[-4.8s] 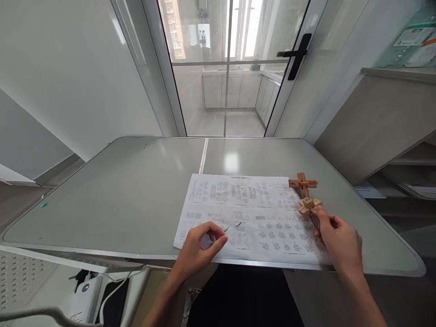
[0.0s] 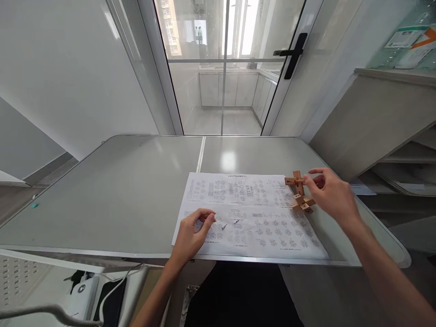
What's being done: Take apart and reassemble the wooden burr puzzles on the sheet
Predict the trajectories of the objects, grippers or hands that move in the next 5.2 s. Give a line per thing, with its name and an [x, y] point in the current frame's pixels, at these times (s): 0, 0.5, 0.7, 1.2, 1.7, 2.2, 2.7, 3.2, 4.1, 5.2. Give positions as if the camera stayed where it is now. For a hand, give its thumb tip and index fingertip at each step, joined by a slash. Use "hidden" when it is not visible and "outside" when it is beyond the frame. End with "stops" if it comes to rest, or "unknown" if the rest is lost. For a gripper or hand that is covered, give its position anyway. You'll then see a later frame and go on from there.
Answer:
flat wooden piece with C-shaped notch: [297, 182] [295, 181] [293, 182] [248, 193] [221, 227] [220, 233] [221, 232] [222, 231] [224, 232] [233, 228]
flat wooden piece with narrow side notch: [299, 184] [297, 184] [294, 184] [250, 197] [224, 231] [223, 236] [223, 235] [224, 238] [226, 241] [228, 246]
flat wooden piece with closed slot: [300, 181] [297, 180] [294, 180] [251, 191] [225, 225] [225, 231] [225, 230] [225, 229] [227, 230] [227, 237]
left hand: [214, 215]/[216, 217] [214, 217]/[216, 220] [215, 217]/[217, 220] [218, 221]/[217, 218] [230, 250]/[222, 210] [233, 264]/[228, 214] [233, 261]/[227, 214] [234, 267]/[228, 216] [234, 269]/[229, 220] [234, 270]/[230, 221]
right hand: [304, 177]/[307, 176] [300, 174]/[303, 181] [299, 175]/[300, 181] [265, 191]/[262, 190] [239, 221]/[234, 221] [238, 227]/[234, 227] [235, 229]/[231, 228] [236, 226]/[232, 226] [240, 225]/[235, 226] [251, 223]/[243, 222]

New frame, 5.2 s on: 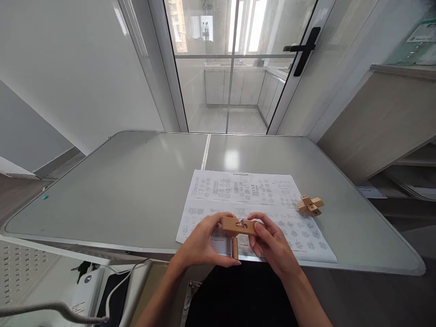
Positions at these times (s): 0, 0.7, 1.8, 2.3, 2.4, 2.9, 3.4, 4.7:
flat wooden piece with C-shaped notch: [239, 226] [241, 212] [234, 209] stops
flat wooden piece with narrow side notch: [234, 243] [233, 238] [227, 232] [228, 235] [229, 236] [229, 237] [229, 239] [230, 232]
flat wooden piece with closed slot: [234, 234] [234, 225] [225, 219] [226, 220] [226, 221] [227, 219] [225, 217] [246, 233]
left hand: [239, 268]/[235, 218] [238, 265]/[232, 216] [233, 253]/[227, 211] [233, 256]/[227, 213] [234, 258]/[229, 215] [236, 262]/[234, 219] [235, 264]/[235, 222] [229, 233]/[234, 237]
right hand: [257, 222]/[248, 220] [251, 214]/[248, 212] [234, 230]/[230, 227] [233, 231]/[230, 232] [233, 230]/[231, 231] [235, 226]/[233, 228] [235, 226]/[234, 228] [251, 230]/[237, 225]

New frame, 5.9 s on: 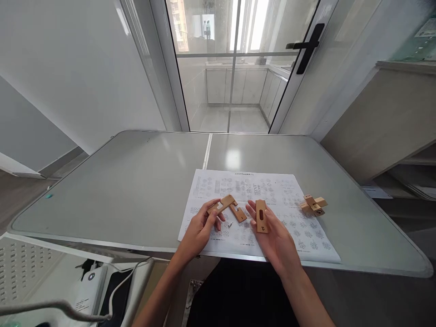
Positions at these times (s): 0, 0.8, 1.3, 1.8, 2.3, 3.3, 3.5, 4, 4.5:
flat wooden piece with C-shaped notch: [236, 210] [236, 210] [236, 210] [227, 206] [226, 202] [208, 179] stops
flat wooden piece with narrow side notch: [221, 205] [227, 213] [225, 212] [218, 210] [218, 208] [200, 184] [201, 187] stops
flat wooden piece with closed slot: [261, 216] [257, 213] [246, 211] [236, 217] [233, 215] [216, 184] stops
left hand: [217, 211]/[222, 202] [229, 220]/[230, 213] [229, 222]/[231, 216] [233, 231]/[236, 213] [239, 229]/[240, 204] [222, 193]/[220, 179] [229, 202]/[230, 187] [241, 232]/[243, 208] [240, 232]/[244, 212]
right hand: [264, 209]/[259, 201] [257, 216]/[261, 197] [249, 219]/[252, 199] [244, 223]/[242, 203] [243, 224]/[240, 206] [241, 225]/[239, 207] [241, 225]/[239, 208] [254, 223]/[250, 212] [314, 213]/[325, 199]

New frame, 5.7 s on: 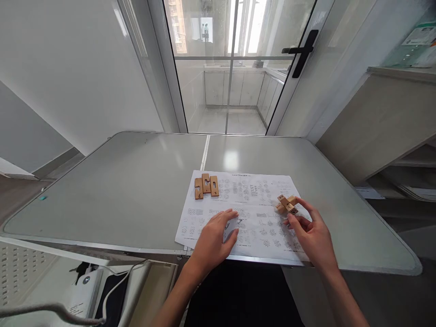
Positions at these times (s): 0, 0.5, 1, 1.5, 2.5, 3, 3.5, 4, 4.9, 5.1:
light wooden block burr puzzle: [287, 205] [281, 207] [279, 209] [267, 216] [239, 231] [239, 232] [239, 229] [240, 228] [239, 228] [237, 225]
left hand: [237, 231]/[240, 215] [237, 231]/[240, 215] [237, 231]/[240, 215] [239, 232]/[241, 216] [250, 249]/[240, 221] [249, 250]/[240, 222] [247, 243]/[239, 215] [246, 245]/[238, 214] [244, 246]/[236, 212] [242, 242]/[233, 211]
right hand: [287, 213]/[295, 199] [289, 211]/[292, 203] [288, 212]/[286, 208] [277, 216]/[273, 214] [248, 230]/[245, 227] [249, 230]/[245, 230] [251, 231]/[245, 227] [248, 233]/[245, 221] [245, 235]/[246, 241] [243, 236]/[243, 238]

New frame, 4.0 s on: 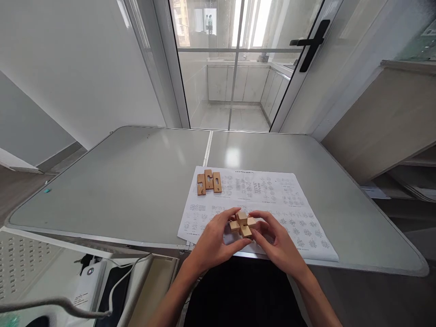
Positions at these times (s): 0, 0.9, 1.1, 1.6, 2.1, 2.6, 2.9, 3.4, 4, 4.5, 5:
light wooden block burr puzzle: [243, 224] [242, 224] [240, 221] [237, 220] [239, 226] [238, 220] [244, 218] [246, 218] [243, 214] [241, 218] [244, 227]
left hand: [248, 241]/[241, 210] [247, 242]/[239, 209] [244, 239]/[236, 207] [241, 236]/[233, 204] [243, 245]/[238, 209] [243, 236]/[235, 206] [252, 232]/[236, 201] [254, 233]/[235, 201] [250, 230]/[237, 202] [251, 233]/[246, 211] [254, 242]/[251, 221]
right hand: [251, 229]/[248, 218] [247, 231]/[249, 237] [246, 232]/[246, 234] [242, 232]/[241, 236] [241, 233]/[237, 239] [242, 230]/[240, 235] [248, 229]/[244, 224] [246, 228]/[242, 217] [248, 225]/[244, 211] [250, 217]/[240, 213] [248, 223]/[245, 218]

